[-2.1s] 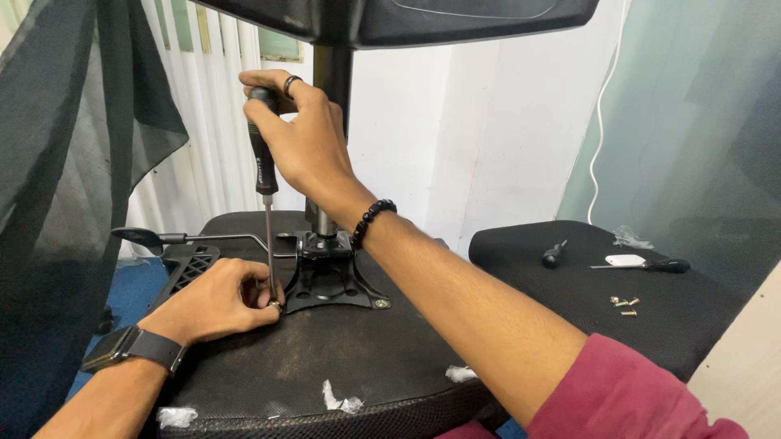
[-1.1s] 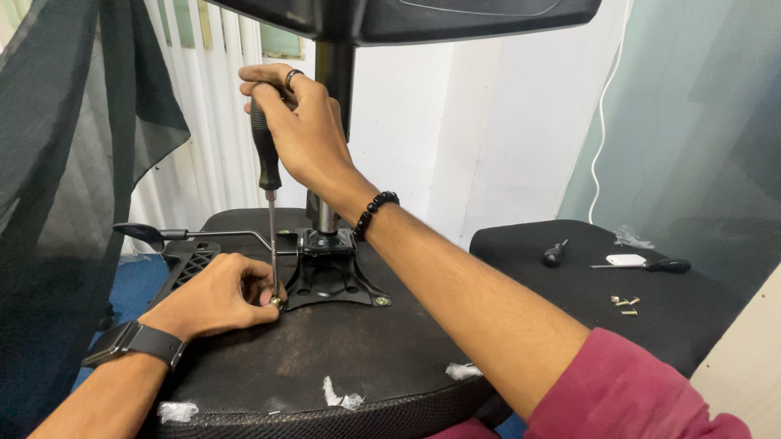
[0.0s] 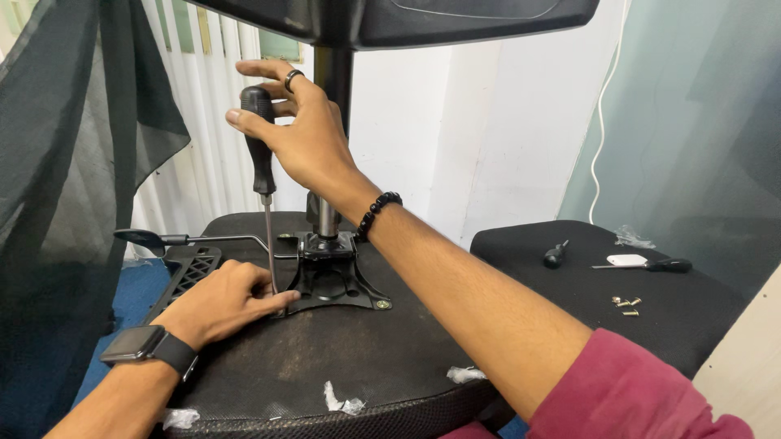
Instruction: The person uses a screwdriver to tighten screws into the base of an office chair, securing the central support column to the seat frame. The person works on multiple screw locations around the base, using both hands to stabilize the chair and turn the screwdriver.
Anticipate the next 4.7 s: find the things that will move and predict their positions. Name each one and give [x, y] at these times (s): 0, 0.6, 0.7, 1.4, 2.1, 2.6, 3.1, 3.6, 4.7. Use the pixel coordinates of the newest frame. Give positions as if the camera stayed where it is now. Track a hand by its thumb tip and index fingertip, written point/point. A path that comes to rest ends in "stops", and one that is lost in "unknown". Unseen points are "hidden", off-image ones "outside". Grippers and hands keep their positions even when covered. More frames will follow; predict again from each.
long black-handled screwdriver: [265, 190] [270, 190] [269, 190] [270, 188] [267, 189] [269, 189] [266, 188] [295, 179] [473, 215]
brass screw with washer: [279, 311] [279, 305] [279, 305] [277, 302] [276, 303] [275, 303] [276, 302] [279, 304] [315, 319]
left hand: [292, 297]/[252, 312] [274, 306]/[263, 307] [274, 307]/[262, 310] [271, 306]/[268, 308] [272, 315]/[263, 311] [270, 307]/[265, 313] [274, 309]/[262, 312] [281, 312]/[273, 312] [314, 323]/[325, 319]
right hand: [235, 118]/[243, 74] [238, 123]/[248, 93] [241, 117]/[244, 84] [254, 100]/[245, 76] [242, 122]/[254, 92] [249, 119]/[256, 89] [239, 113]/[243, 77] [298, 83]/[273, 65] [514, 138]/[508, 122]

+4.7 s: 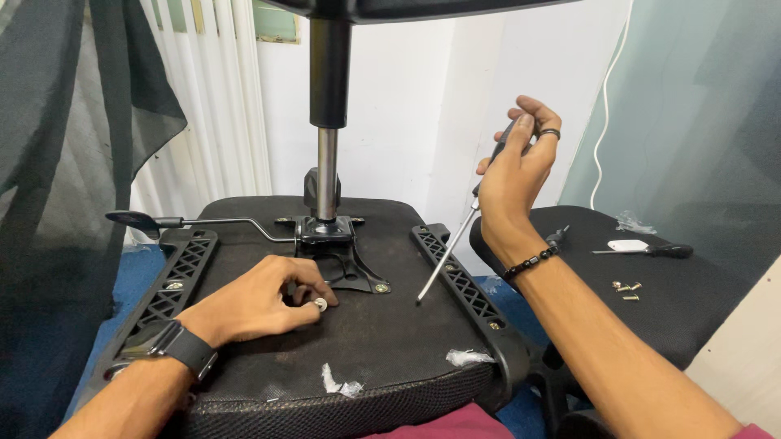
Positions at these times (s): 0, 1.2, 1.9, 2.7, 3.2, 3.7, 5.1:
long black-handled screwdriver: [480, 199] [423, 188] [406, 165] [395, 180] [395, 183] [393, 184] [389, 182]
brass screw with washer: [320, 305] hidden [242, 276] stops
left hand: [318, 309]/[329, 305] [255, 274]/[242, 272] [385, 251]/[403, 244] [384, 266]/[391, 259] [383, 267]/[390, 261] [389, 258]/[389, 265] [391, 261]/[385, 263]
right hand: [524, 118]/[517, 101] [415, 128]/[431, 93] [396, 106]/[415, 69] [378, 127]/[395, 88] [377, 123]/[399, 95] [397, 103]/[387, 93] [394, 97]/[382, 84]

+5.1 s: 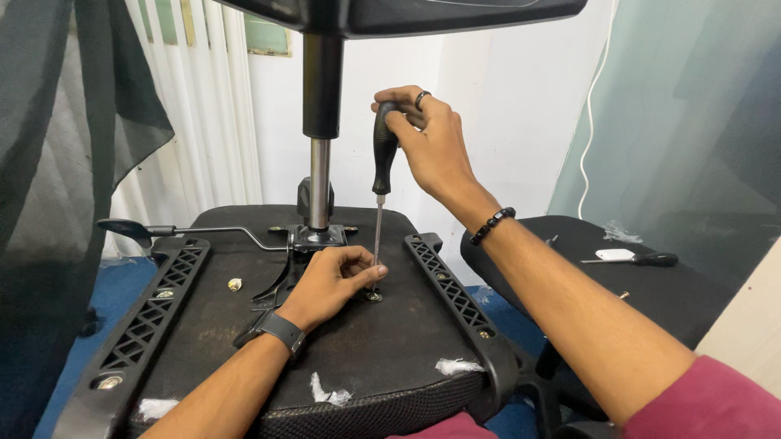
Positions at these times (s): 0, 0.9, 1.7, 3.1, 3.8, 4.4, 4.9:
left hand: [383, 270]/[377, 273] [382, 273]/[376, 274] [383, 277]/[367, 282] [386, 289]/[361, 293] [382, 293]/[357, 293] stops
right hand: [386, 111]/[374, 97] [385, 112]/[385, 95] [383, 115]/[386, 109] [387, 116]/[388, 93] [389, 111]/[383, 104] stops

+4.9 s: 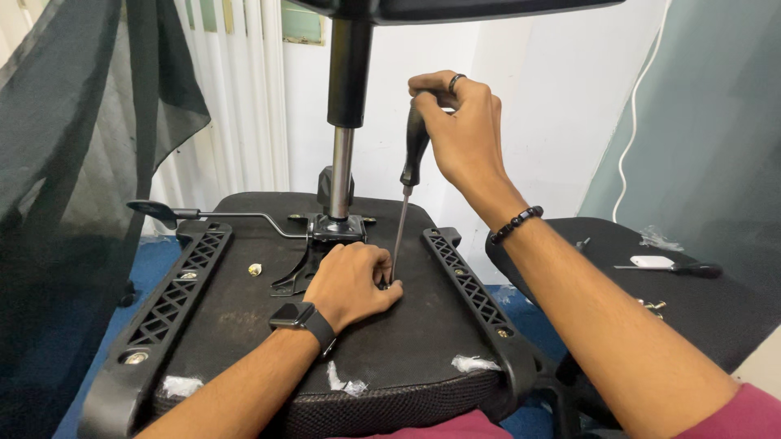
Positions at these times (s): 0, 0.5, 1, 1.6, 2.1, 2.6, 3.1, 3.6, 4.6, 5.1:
right hand: [421, 95]/[412, 86] [423, 87]/[410, 86] [420, 96]/[410, 86] [425, 92]/[414, 87] [419, 97]/[408, 93] [422, 93]/[404, 88] [430, 96]/[416, 88] [430, 93]/[418, 91] [406, 104]/[417, 94] [439, 81]/[414, 85]

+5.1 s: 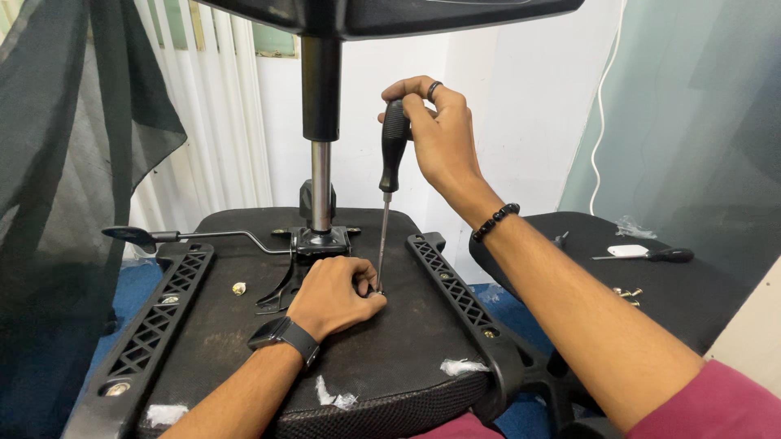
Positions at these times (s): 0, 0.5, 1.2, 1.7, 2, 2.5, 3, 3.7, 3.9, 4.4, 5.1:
right hand: [405, 90]/[381, 95] [394, 105]/[381, 94] [371, 116]/[383, 103] [376, 114]/[377, 101] [366, 109]/[375, 102] [367, 115]/[379, 102] [368, 110]/[380, 102] [391, 96]/[376, 97] [361, 108]/[374, 99] [395, 96]/[381, 97] [379, 112]/[383, 93]

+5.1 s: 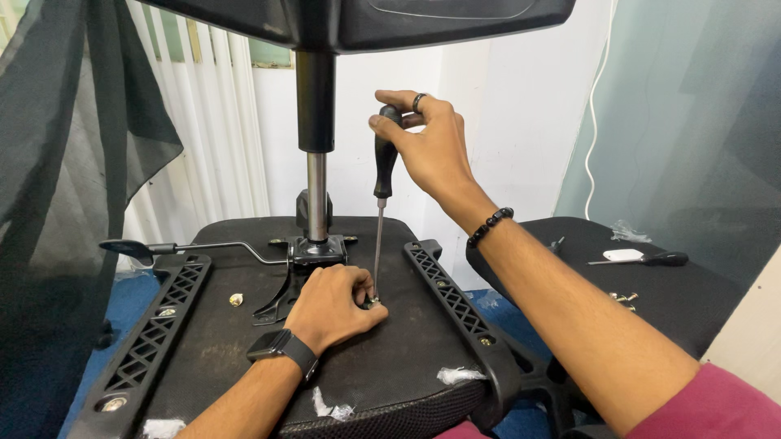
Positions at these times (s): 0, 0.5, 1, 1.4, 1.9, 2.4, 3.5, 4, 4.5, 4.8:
long black-handled screwdriver: [382, 196] [381, 196] [387, 196] [387, 196] [389, 194] [386, 194] [396, 176] [469, 261] [488, 318] [494, 324]
brass screw: [375, 300] [373, 300] [373, 299] [375, 298] [376, 299] [376, 299] hidden hidden [337, 305] [344, 313]
left hand: [378, 309]/[363, 304] [377, 305]/[362, 298] [382, 301]/[364, 299] [383, 303]/[365, 298] [379, 305]/[365, 297] [379, 303]/[367, 298] [384, 294]/[369, 298] [355, 279]/[346, 282] [345, 318]/[336, 305] [353, 326]/[341, 312]
right hand: [377, 122]/[381, 104] [375, 118]/[373, 96] [394, 111]/[380, 100] [389, 114]/[381, 93] [389, 117]/[383, 97] [385, 126]/[384, 94] [402, 89]/[398, 65] [384, 218]/[394, 226] [376, 308]/[372, 292] [373, 312]/[374, 301]

